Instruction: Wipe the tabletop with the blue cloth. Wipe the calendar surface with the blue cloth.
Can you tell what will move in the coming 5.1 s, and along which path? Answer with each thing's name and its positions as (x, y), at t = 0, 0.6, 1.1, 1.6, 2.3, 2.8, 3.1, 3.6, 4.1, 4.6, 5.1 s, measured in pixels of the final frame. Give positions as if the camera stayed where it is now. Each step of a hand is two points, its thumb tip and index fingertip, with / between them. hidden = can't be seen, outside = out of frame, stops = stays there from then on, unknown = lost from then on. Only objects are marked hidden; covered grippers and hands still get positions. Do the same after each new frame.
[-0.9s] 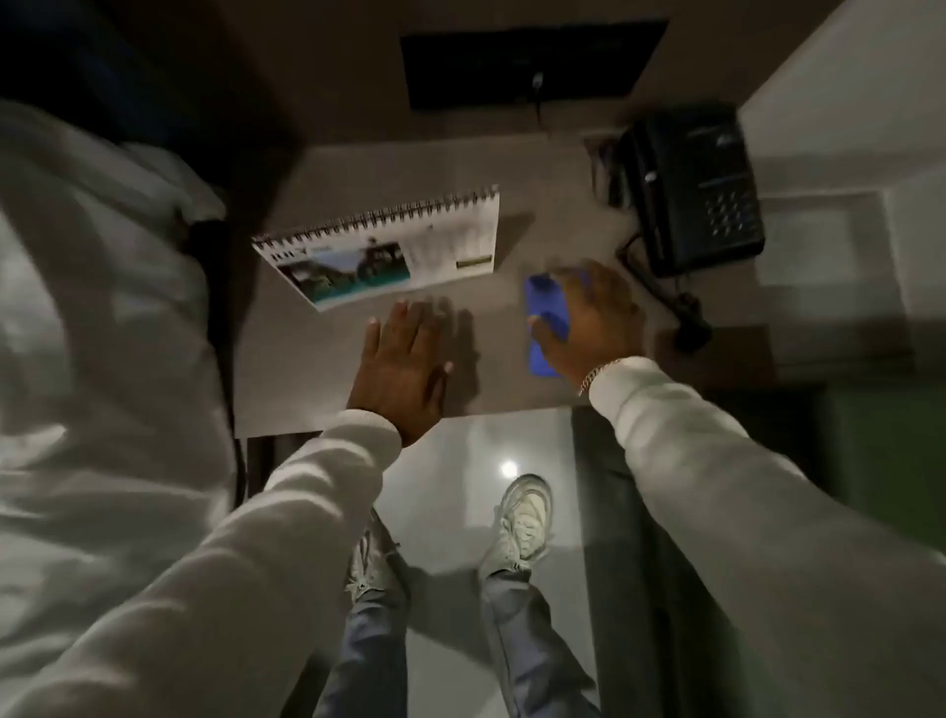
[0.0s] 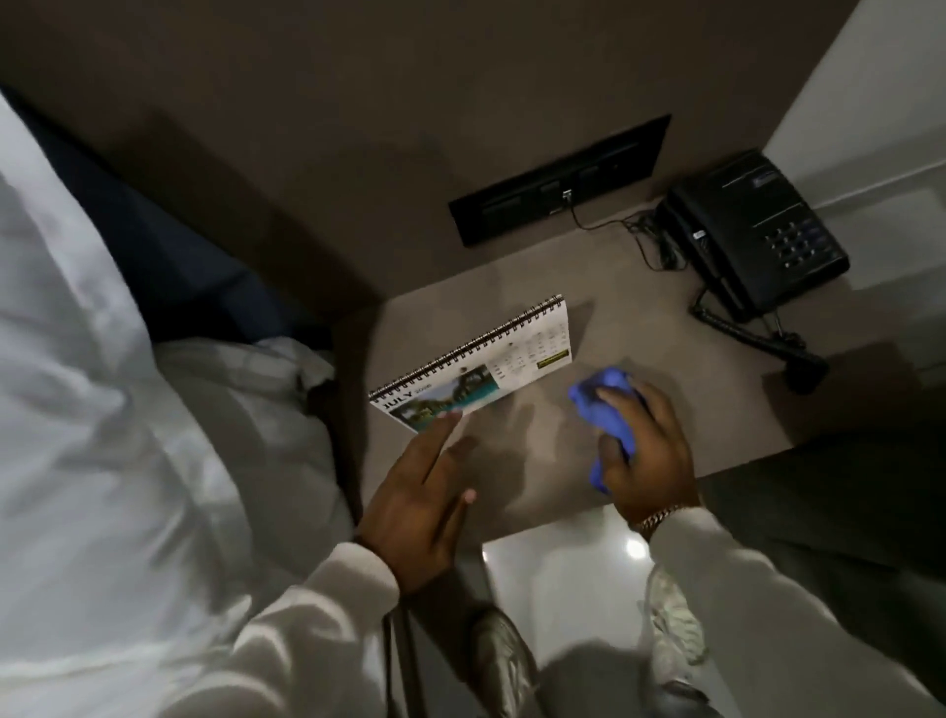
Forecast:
blue cloth: (609, 422) (516, 414) (484, 397) (523, 382) (476, 409) (499, 397) (514, 387) (535, 373) (536, 371) (533, 374) (532, 360)
spiral-bound desk calendar: (476, 370) (488, 363) (490, 360) stops
left hand: (474, 489)/(471, 437) (466, 403)/(467, 301) (466, 418)/(482, 311) (466, 417)/(480, 311) (465, 420)/(486, 319) (462, 420)/(489, 323) (459, 409)/(487, 321) (465, 408)/(489, 323) stops
right hand: (611, 436)/(605, 389) (504, 413)/(522, 377) (439, 403)/(473, 367) (504, 371)/(527, 340) (440, 410)/(475, 380) (464, 393)/(497, 363) (486, 379)/(517, 341) (517, 362)/(545, 330) (515, 358)/(547, 331) (515, 362)/(545, 333) (522, 346)/(558, 326)

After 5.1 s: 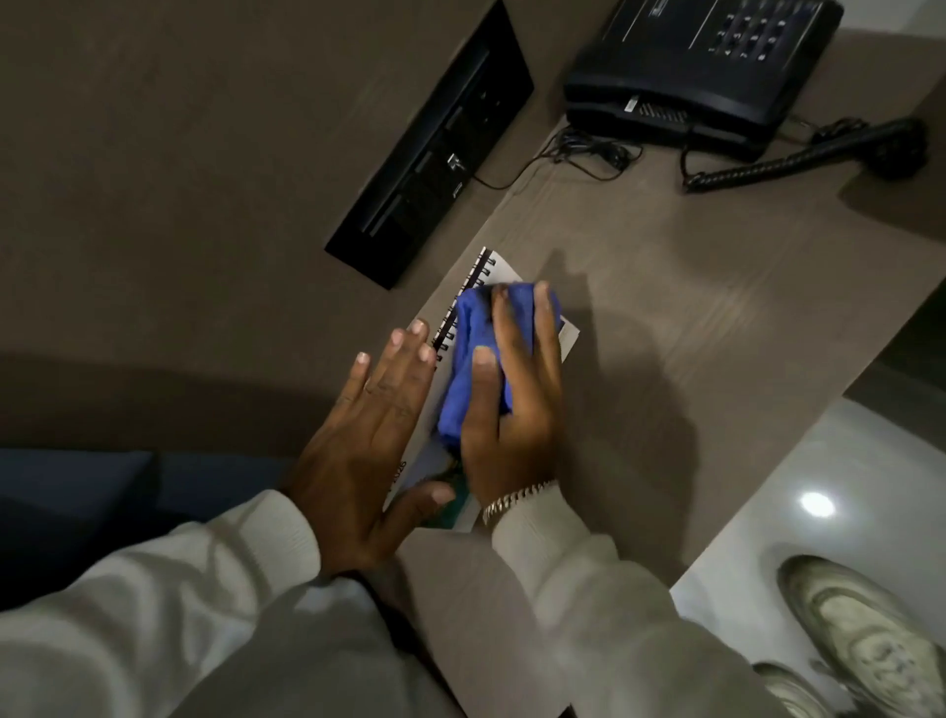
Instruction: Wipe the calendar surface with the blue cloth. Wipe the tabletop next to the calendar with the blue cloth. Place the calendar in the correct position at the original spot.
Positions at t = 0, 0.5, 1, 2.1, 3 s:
blue cloth: (495, 352) (467, 402) (458, 390) (707, 289) (708, 341)
spiral-bound desk calendar: (470, 389) (462, 389) (459, 385) (443, 417) (336, 372)
left hand: (458, 476)/(434, 346) (447, 468)/(427, 349) (447, 466)/(421, 348) (360, 470)/(298, 407) (138, 418)/(245, 409)
right hand: (490, 349)/(518, 294) (463, 403)/(493, 341) (455, 400)/(470, 337) (680, 374)/(663, 268) (405, 256)/(401, 216)

